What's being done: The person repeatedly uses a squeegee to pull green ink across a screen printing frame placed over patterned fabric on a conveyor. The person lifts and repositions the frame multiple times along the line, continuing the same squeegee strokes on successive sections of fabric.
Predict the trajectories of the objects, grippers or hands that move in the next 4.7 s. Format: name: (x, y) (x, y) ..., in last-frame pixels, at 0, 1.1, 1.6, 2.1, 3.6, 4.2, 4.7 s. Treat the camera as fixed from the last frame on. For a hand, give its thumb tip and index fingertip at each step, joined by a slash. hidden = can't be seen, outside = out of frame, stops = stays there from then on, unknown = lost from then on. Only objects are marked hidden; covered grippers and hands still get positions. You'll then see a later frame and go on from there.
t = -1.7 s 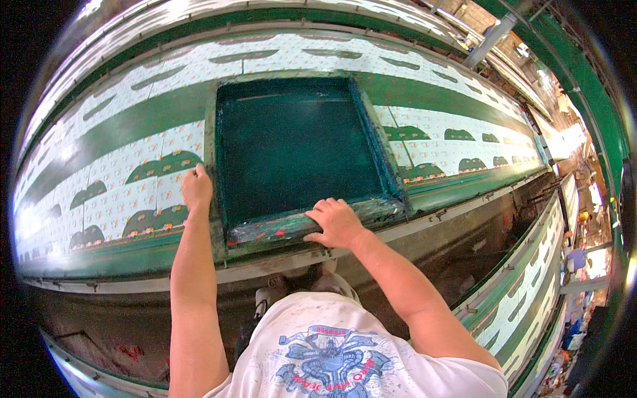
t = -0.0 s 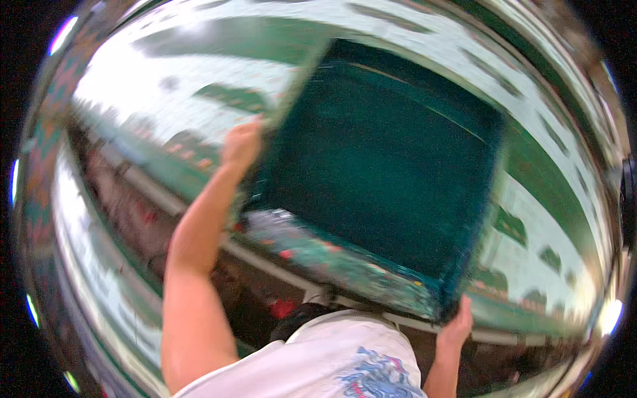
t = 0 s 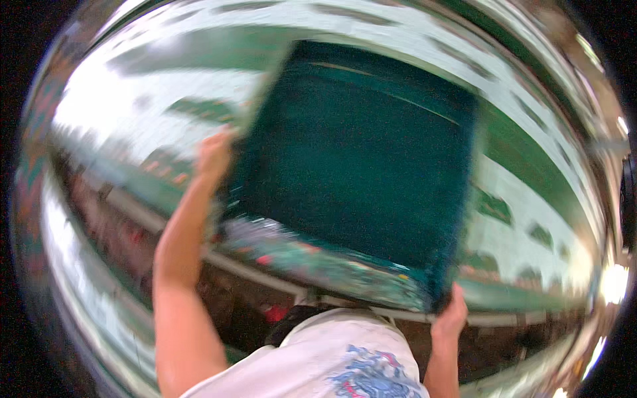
green screen printing frame: (353, 169) (518, 215) (539, 232) (539, 233) (537, 235) (529, 227) (529, 224)
paint-stained squeegee: (323, 265) (482, 280) (512, 291) (513, 291) (523, 260) (535, 188) (539, 182)
left hand: (226, 137)/(221, 138) (411, 148)/(395, 147) (488, 212)/(476, 210) (492, 216)/(478, 210) (508, 218)/(495, 213) (493, 219)/(480, 215) (495, 221)/(481, 219)
right hand: (460, 289)/(450, 278) (538, 275)/(532, 271) (550, 281)/(543, 280) (543, 286)/(542, 284) (531, 268)/(532, 258) (544, 198)/(542, 187) (549, 192)/(546, 184)

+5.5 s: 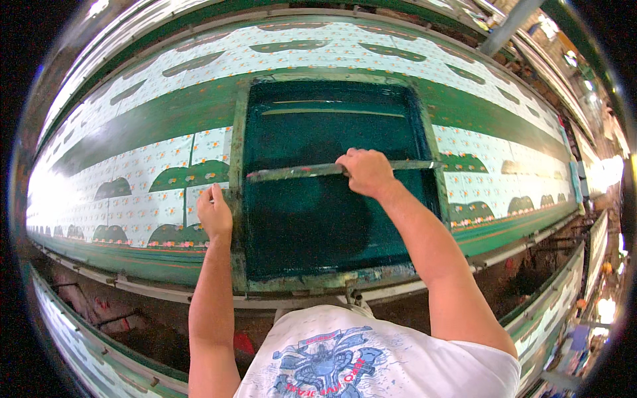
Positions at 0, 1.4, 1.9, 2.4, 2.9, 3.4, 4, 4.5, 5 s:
green screen printing frame: (336, 181) (320, 173) (346, 177) (349, 174) (413, 163) (498, 167) (515, 171) (494, 174) (506, 177)
paint-stained squeegee: (343, 169) (373, 264) (361, 266) (362, 273) (435, 251) (511, 230) (522, 229) (522, 229) (522, 223)
left hand: (216, 185)/(217, 191) (200, 185)/(194, 186) (199, 184)/(198, 196) (201, 189)/(194, 187) (222, 163)/(237, 171) (405, 150)/(397, 156) (462, 170)/(442, 176) (476, 173)/(460, 180) (471, 170)/(460, 183)
right hand: (351, 174)/(344, 168) (448, 241)/(453, 229) (441, 244)/(439, 241) (453, 245)/(446, 238) (505, 220)/(495, 216) (533, 208)/(528, 206) (543, 210)/(538, 210) (542, 213)/(544, 206) (530, 228)/(527, 220)

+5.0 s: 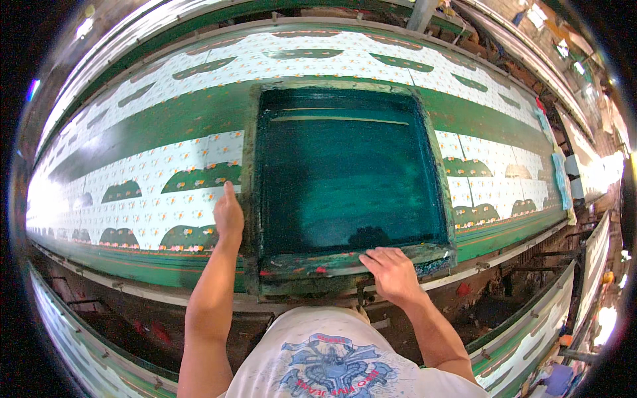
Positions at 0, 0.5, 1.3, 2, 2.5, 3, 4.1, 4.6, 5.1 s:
green screen printing frame: (348, 181) (342, 186) (338, 181) (337, 177) (339, 181) (345, 184) (335, 181) (352, 180) (362, 176)
paint-stained squeegee: (356, 262) (352, 267) (339, 140) (338, 114) (343, 140) (350, 237) (364, 267) (363, 269) (369, 270)
left hand: (227, 183)/(236, 200) (237, 181)/(240, 185) (224, 191)/(226, 196) (223, 195)/(222, 196) (222, 191)/(224, 200) (227, 178)/(233, 190) (214, 191)/(210, 199) (214, 190)/(210, 201) (216, 180)/(216, 198)
right hand: (375, 272)/(363, 257) (376, 275)/(357, 259) (353, 144)/(339, 134) (352, 116)/(339, 109) (354, 143)/(344, 138) (365, 243)/(353, 232) (453, 242)/(456, 228) (445, 246)/(441, 241) (465, 246)/(456, 241)

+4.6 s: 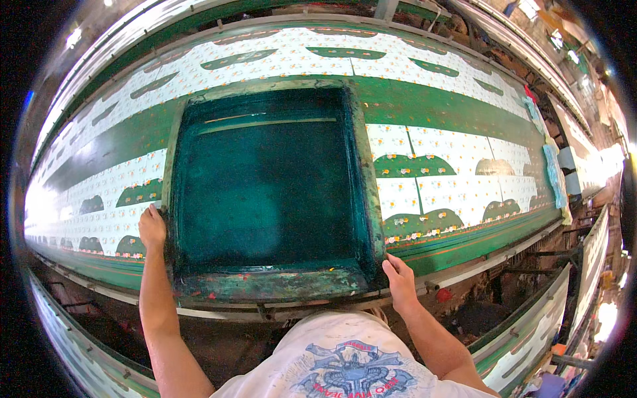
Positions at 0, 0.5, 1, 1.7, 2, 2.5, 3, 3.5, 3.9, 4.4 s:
green screen printing frame: (269, 189) (276, 185) (349, 173) (483, 174) (493, 172) (491, 175) (482, 178) (489, 183) (487, 178) (477, 177)
paint-stained squeegee: (274, 285) (274, 286) (360, 273) (493, 242) (504, 238) (503, 237) (501, 231) (497, 238) (496, 212) (480, 141)
left hand: (152, 203)/(153, 212) (156, 193)/(161, 209) (166, 180)/(188, 190) (383, 170)/(382, 176) (419, 173)/(405, 179) (418, 177)/(400, 184) (433, 174)/(421, 193) (444, 170)/(431, 181) (432, 175)/(427, 188) (424, 185)/(416, 188)
right hand: (383, 262)/(383, 255) (399, 267)/(393, 258) (465, 234)/(455, 237) (524, 216)/(518, 217) (530, 214)/(525, 215) (527, 219)/(529, 215) (514, 232)/(511, 224) (509, 238)/(503, 230) (505, 212)/(499, 204) (487, 146)/(479, 136)

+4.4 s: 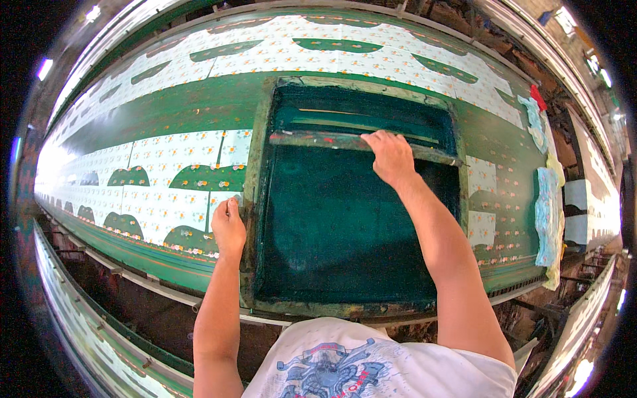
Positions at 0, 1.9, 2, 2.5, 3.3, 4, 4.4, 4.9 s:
green screen printing frame: (358, 197) (357, 205) (360, 200) (375, 205) (379, 198) (275, 214) (316, 234) (464, 256)
paint-stained squeegee: (363, 144) (355, 293) (358, 297) (364, 296) (369, 297) (306, 334) (352, 345) (466, 343)
left hand: (232, 201)/(234, 201) (237, 191)/(237, 189) (234, 189)/(234, 187) (222, 189)/(219, 196) (219, 182)/(217, 195) (99, 248)/(103, 240) (118, 287)/(116, 269) (237, 326)/(201, 281)
right hand: (381, 151)/(365, 136) (361, 299)/(358, 285) (347, 309)/(355, 289) (455, 281)/(462, 271) (478, 280)/(464, 274) (423, 273)/(404, 283) (459, 276)/(434, 274) (524, 279)/(508, 283)

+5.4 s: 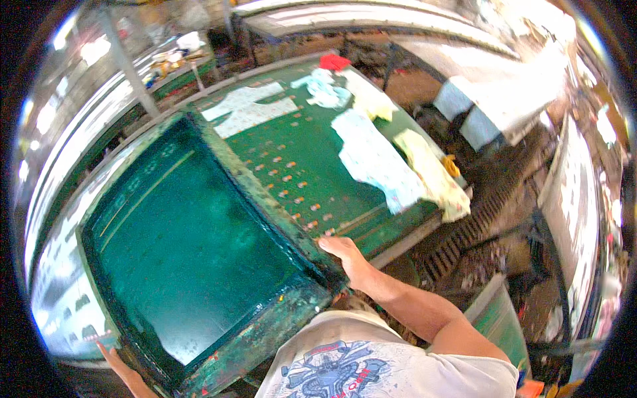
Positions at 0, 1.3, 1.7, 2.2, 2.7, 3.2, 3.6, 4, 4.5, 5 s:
green screen printing frame: (194, 254) (182, 282) (226, 232) (315, 169) (356, 130) (439, 112) (445, 118) (455, 143) (506, 184) (568, 242)
paint-stained squeegee: (261, 338) (277, 341) (316, 311) (409, 271) (442, 217) (493, 167) (498, 171) (504, 168) (515, 162) (539, 200)
left hand: (101, 345)/(106, 338) outside/(173, 396) (144, 357)/(140, 350) (167, 242)/(164, 236) (218, 220)/(212, 220) (391, 189)/(345, 212) (420, 238)/(368, 255) (457, 255)/(430, 265) (559, 268)/(541, 278) (597, 248)/(589, 259)
right hand: (322, 241)/(310, 247) (320, 202)/(306, 214) (365, 206)/(347, 210) (442, 189)/(422, 193) (464, 162)/(448, 164) (487, 130)/(477, 133) (490, 128)/(481, 132) (472, 103)/(465, 106) (434, 92)/(429, 99) (489, 180)/(491, 194)

